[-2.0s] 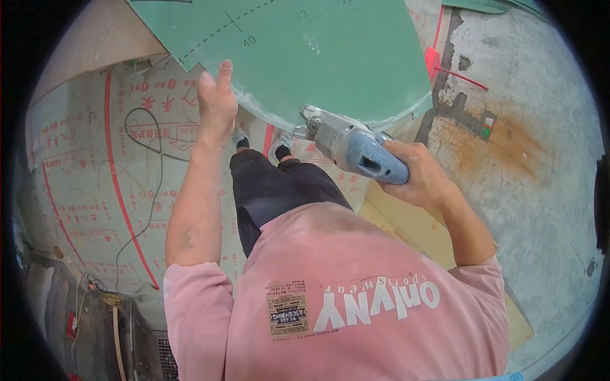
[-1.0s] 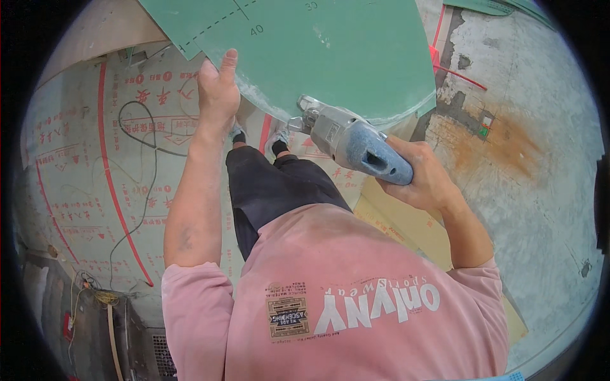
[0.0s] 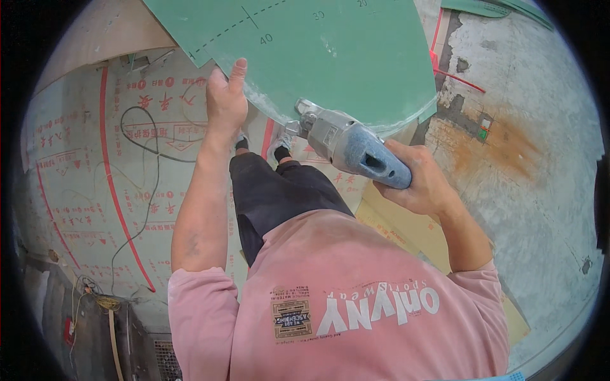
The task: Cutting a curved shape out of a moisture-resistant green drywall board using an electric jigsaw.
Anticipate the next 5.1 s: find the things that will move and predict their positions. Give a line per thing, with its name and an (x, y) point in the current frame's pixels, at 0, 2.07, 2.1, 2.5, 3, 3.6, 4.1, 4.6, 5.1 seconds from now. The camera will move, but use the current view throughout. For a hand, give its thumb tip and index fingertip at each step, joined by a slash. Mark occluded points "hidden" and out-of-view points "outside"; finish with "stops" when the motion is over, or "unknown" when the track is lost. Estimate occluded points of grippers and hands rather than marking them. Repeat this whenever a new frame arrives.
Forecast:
blue and silver electric jigsaw: (350, 146) (342, 146) (342, 145) (340, 146) (335, 144) (328, 142) (322, 142) (316, 138) (311, 133)
left hand: (242, 57)/(239, 68) (334, 170)/(342, 157) (334, 170)/(342, 157) (333, 169)/(343, 158) (326, 169)/(337, 158) (324, 169)/(332, 158) (321, 159)/(328, 159) (316, 160)/(325, 155) (307, 160)/(321, 148)
right hand: (382, 182)/(378, 163) (372, 189)/(373, 168) (372, 189)/(373, 168) (371, 190)/(373, 171) (362, 192)/(366, 170) (356, 190)/(357, 166) (352, 190)/(357, 170) (347, 192)/(348, 163) (341, 189)/(341, 159)

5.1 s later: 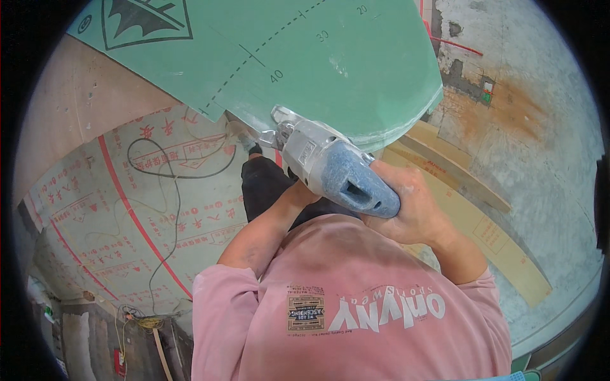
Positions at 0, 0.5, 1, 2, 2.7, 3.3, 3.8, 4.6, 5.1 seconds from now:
blue and silver electric jigsaw: (331, 166) (327, 164) (328, 162) (317, 161) (311, 159) (301, 156) (295, 154) stops
left hand: (326, 174)/(336, 160) (337, 177)/(344, 165) (329, 161)/(333, 148) (321, 171)/(330, 160) (323, 178)/(328, 158) (323, 170)/(326, 156) (326, 167)/(333, 154) (331, 160)/(338, 156) (332, 159)/(337, 156)
right hand: (366, 213)/(362, 187) (361, 210)/(358, 187) (359, 200)/(353, 179) (351, 208)/(346, 181) (345, 207)/(342, 184) (335, 206)/(333, 183) (333, 208)/(331, 182) (325, 210)/(324, 178) (328, 207)/(325, 181)

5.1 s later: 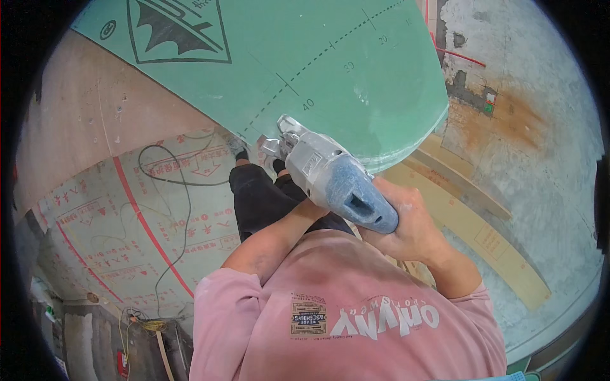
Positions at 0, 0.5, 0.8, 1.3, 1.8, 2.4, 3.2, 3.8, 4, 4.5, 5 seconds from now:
blue and silver electric jigsaw: (331, 176) (326, 173) (323, 172) (318, 168) (328, 169) (328, 163) (339, 187) (286, 229) (249, 236) (253, 242) (256, 196)
left hand: (353, 177)/(357, 173) (351, 173)/(355, 170) (350, 177)/(354, 173) (344, 182)/(348, 176) (341, 180)/(343, 170) (210, 152)/(209, 156) (266, 215)/(269, 215) (250, 247)/(264, 228) (227, 253)/(227, 238) (262, 271)/(244, 264) (264, 230)/(241, 205)
right hand: (362, 223)/(361, 202) (356, 221)/(356, 200) (352, 226)/(355, 199) (350, 220)/(350, 198) (357, 216)/(353, 195) (354, 207)/(349, 183) (362, 224)/(357, 200) (292, 269)/(272, 250) (335, 249)/(324, 229) (388, 148)/(370, 144) (382, 143)/(376, 141)

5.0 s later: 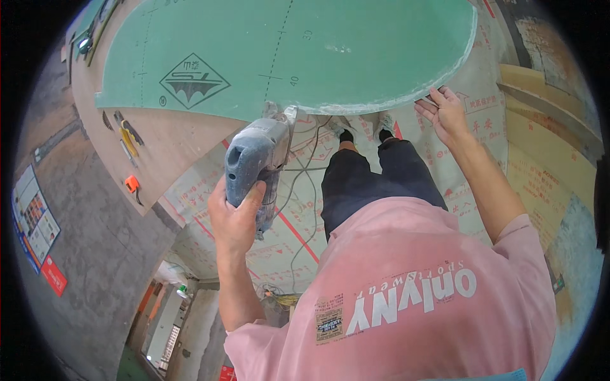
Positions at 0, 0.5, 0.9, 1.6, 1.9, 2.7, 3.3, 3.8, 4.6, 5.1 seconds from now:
blue and silver electric jigsaw: (257, 164) (258, 149) (261, 152) (266, 151) (266, 150) (268, 149) (268, 146) (267, 144) stops
left hand: (261, 185)/(254, 172) (263, 181)/(250, 179) (267, 185)/(252, 184) (273, 187)/(259, 181) (276, 184)/(261, 175) (279, 182)/(264, 174) (278, 180)/(264, 167) (277, 179)/(263, 172) (279, 176)/(263, 175) (278, 175)/(263, 168)
right hand: (431, 86)/(427, 86) (434, 89)/(430, 89) (439, 93)/(435, 91) (442, 93)/(438, 92) stops

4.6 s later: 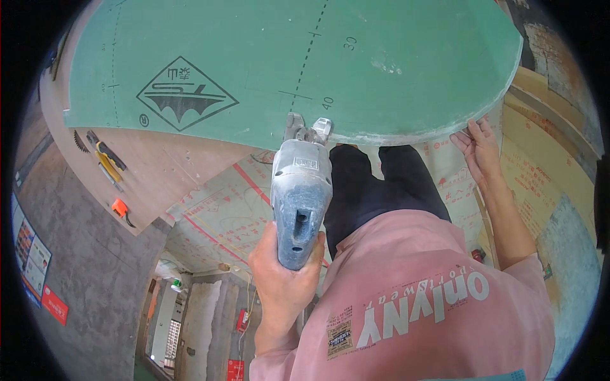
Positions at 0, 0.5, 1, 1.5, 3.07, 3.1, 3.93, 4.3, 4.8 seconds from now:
blue and silver electric jigsaw: (302, 191) (302, 190) (303, 190) (303, 189) (298, 198) (298, 198) (298, 194) (294, 197) (304, 230)
left hand: (320, 234)/(300, 231) (320, 234)/(300, 225) (319, 233)/(299, 227) (321, 232)/(300, 226) (314, 240)/(295, 231) (315, 240)/(295, 231) (315, 238)/(297, 225) (309, 243)/(296, 231) (321, 266)/(304, 260)
right hand: (470, 119)/(465, 117) (470, 120)/(464, 117) (470, 119)/(465, 117) (470, 120)/(464, 116) (464, 133)/(458, 128) (463, 134)/(457, 127) (464, 133)/(458, 129) (461, 131)/(456, 127) (457, 129)/(449, 124)

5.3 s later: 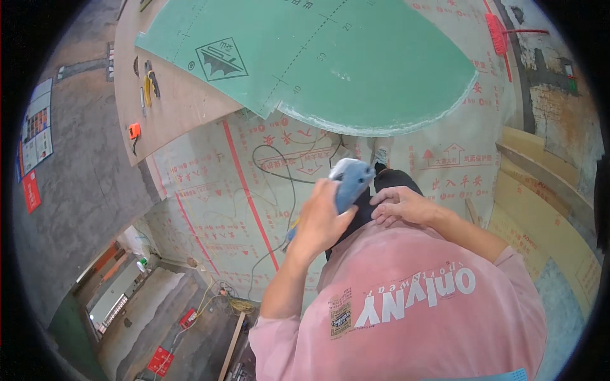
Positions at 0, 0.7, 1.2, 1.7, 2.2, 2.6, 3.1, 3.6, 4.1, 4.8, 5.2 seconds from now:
blue and silver electric jigsaw: (343, 189) (457, 179) (527, 124) (522, 87) (522, 91) (515, 97) (517, 89) (509, 64) (519, 75) (512, 96) (509, 98)
left hand: (351, 208)/(339, 188) (433, 205)/(439, 183) (371, 141)/(373, 138) (396, 133)/(390, 128) (425, 124)/(419, 116) (435, 120)/(432, 112) (442, 112)/(442, 107) (446, 108)/(442, 103) (449, 106)/(442, 100) (448, 107)/(444, 101) (444, 110)/(441, 105)
right hand: (377, 211)/(372, 210) (462, 176)/(455, 172) (533, 121)/(528, 119) (542, 106)/(532, 92) (544, 114)/(534, 99) (534, 123)/(527, 108) (542, 112)/(533, 98) (541, 69)/(523, 59) (546, 93)/(532, 79) (534, 122)/(525, 107) (533, 128)/(524, 113)

